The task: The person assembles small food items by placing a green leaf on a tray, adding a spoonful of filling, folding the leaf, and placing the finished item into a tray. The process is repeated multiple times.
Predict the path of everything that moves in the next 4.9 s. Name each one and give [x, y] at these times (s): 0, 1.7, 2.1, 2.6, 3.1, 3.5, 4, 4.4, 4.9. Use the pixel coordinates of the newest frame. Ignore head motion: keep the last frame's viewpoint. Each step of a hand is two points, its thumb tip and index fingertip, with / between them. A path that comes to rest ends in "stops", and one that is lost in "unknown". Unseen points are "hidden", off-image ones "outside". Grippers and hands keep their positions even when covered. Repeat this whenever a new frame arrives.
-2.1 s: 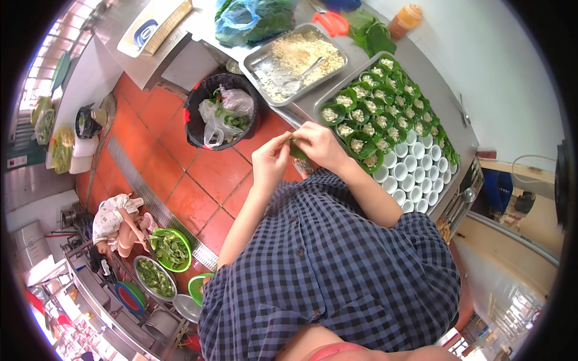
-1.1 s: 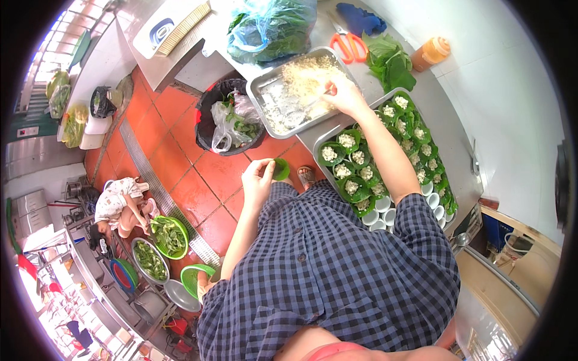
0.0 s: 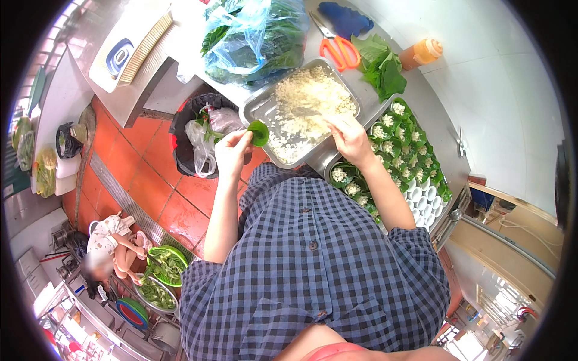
green leaf: [258, 134] [275, 125] [298, 119] [429, 188] [421, 186] [427, 186] [427, 186] hidden hidden
metal spoon: [312, 113] [310, 144] [330, 131] [314, 131] stops
left hand: [248, 133]/[248, 130] [264, 130]/[264, 129] [288, 120]/[288, 118] [426, 179]/[426, 175] [421, 176]/[419, 173] [438, 153]/[431, 151] [292, 119]/[293, 136] [267, 136]/[283, 145] [279, 132]/[291, 143]
right hand: [331, 126]/[328, 116] [327, 142]/[326, 136] [352, 136]/[358, 127] [412, 236]/[412, 235] [396, 252]/[396, 251] [409, 229]/[409, 227] [380, 109]/[380, 104] [378, 77]/[386, 72] [375, 71]/[386, 72]

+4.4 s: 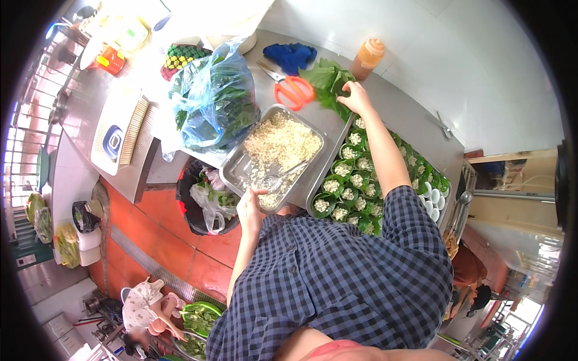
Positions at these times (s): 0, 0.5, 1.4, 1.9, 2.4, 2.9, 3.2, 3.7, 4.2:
green leaf: [341, 86] [344, 82] [269, 164] [278, 184] [281, 193] [243, 202] [241, 203] [240, 204] [246, 203]
metal spoon: [284, 174] [284, 174] hidden hidden hidden [279, 175] [277, 161] [262, 169] [273, 181]
left hand: [248, 189]/[265, 192] [256, 183]/[270, 188] [276, 177]/[267, 158] [265, 178]/[266, 170] [272, 188]/[271, 182] [240, 199]/[241, 198] stops
right hand: [338, 98]/[344, 90] [334, 94]/[345, 90] [278, 173]/[277, 166] [282, 180]/[274, 169] [280, 186]/[278, 173] [301, 169]/[302, 160] [294, 155]/[289, 153] [277, 166]/[273, 164] [291, 170]/[287, 168]

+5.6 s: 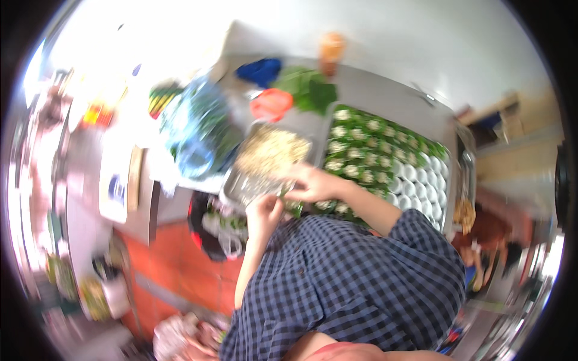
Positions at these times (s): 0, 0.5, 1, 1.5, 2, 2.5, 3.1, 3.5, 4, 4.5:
green leaf: [288, 195] [371, 176] [449, 158] [444, 151] [444, 151] hidden hidden hidden hidden hidden
green leaf: hidden hidden hidden [318, 88] [318, 88] [325, 81] [256, 187] [267, 197] [279, 216] [240, 226]
metal spoon: hidden [285, 178] [285, 178] [285, 178] [285, 178] [285, 178] hidden hidden hidden [273, 188]
left hand: [280, 201]/[278, 201] [313, 177]/[316, 178] [291, 178]/[292, 172] [288, 191]/[287, 187] [284, 193]/[291, 206] [277, 197]/[285, 202] [259, 189]/[257, 179] [259, 190]/[257, 183] [277, 210]/[275, 206] [241, 223]/[242, 223]
right hand: [291, 194]/[279, 176] [375, 171]/[372, 166] [451, 161]/[453, 160] [458, 145]/[462, 146] [311, 99]/[317, 93] [324, 77]/[326, 77] [278, 174]/[274, 155] [281, 192]/[267, 181] [284, 201]/[276, 180] [293, 175]/[293, 166]

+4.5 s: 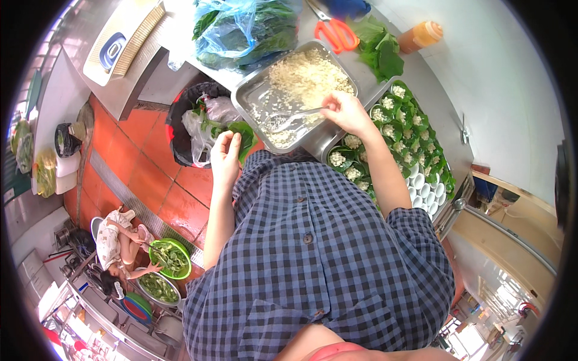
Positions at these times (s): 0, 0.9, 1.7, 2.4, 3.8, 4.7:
green leaf: [240, 138] [241, 135] [239, 135] [247, 131] [273, 128] [334, 159]
metal spoon: [294, 115] [303, 79] [304, 95] [295, 124] [309, 111] [313, 110]
left hand: [238, 134]/[239, 135] [237, 134]/[240, 134] [236, 133]/[239, 131] [240, 129]/[241, 130] [261, 127]/[261, 126] [309, 141]/[307, 138]
right hand: [322, 114]/[326, 104] [323, 96]/[323, 93] [323, 108]/[325, 107] [311, 112]/[309, 117] [327, 119]/[326, 111] [328, 146]/[325, 136]

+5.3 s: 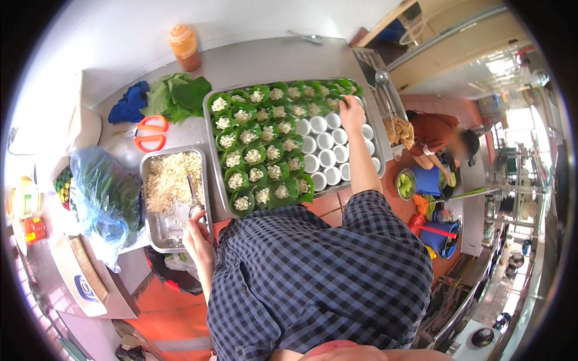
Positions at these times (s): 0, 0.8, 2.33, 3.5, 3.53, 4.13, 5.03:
large green leaf: hidden [190, 94] [186, 199] [193, 247] [193, 247] [192, 259] [195, 298]
orange-handled scissors: [144, 134] [144, 134] [144, 134] [149, 124] [149, 123] [197, 201] [172, 271]
left hand: [188, 220]/[203, 212] [199, 231]/[212, 229] [171, 224]/[165, 216] [180, 261]/[168, 259] [180, 262]/[169, 260] [179, 280]/[176, 272] [186, 320]/[180, 313]
right hand: [342, 100]/[347, 96] [193, 102]/[196, 90] [184, 206]/[173, 201] [156, 132]/[146, 114] [156, 132]/[146, 114] [207, 225]/[178, 215] [184, 281]/[172, 278]

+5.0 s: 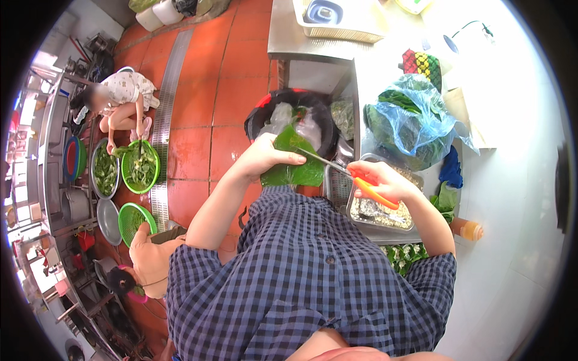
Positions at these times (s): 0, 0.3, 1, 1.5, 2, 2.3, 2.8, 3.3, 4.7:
large green leaf: [294, 162] [296, 153] [301, 148] [291, 121] [265, 149] [239, 208] [242, 200] [278, 163] [332, 144]
orange-handled scissors: [356, 178] [356, 170] [347, 156] [330, 119] [309, 119] [307, 128] [371, 125] [429, 178] [440, 181]
left hand: [302, 161]/[304, 152] [304, 154]/[307, 144] [306, 146]/[310, 138] [293, 113]/[294, 113] [264, 139]/[264, 138] [234, 200]/[234, 200] [243, 192]/[241, 190] [274, 155]/[274, 152] [313, 129]/[317, 127]
right hand: [355, 197]/[348, 171] [354, 190]/[349, 162] [340, 170]/[338, 147] [323, 114]/[325, 129] [299, 119]/[314, 126] [305, 137]/[319, 133] [365, 135]/[369, 113] [422, 179]/[434, 177] [342, 152]/[338, 131]

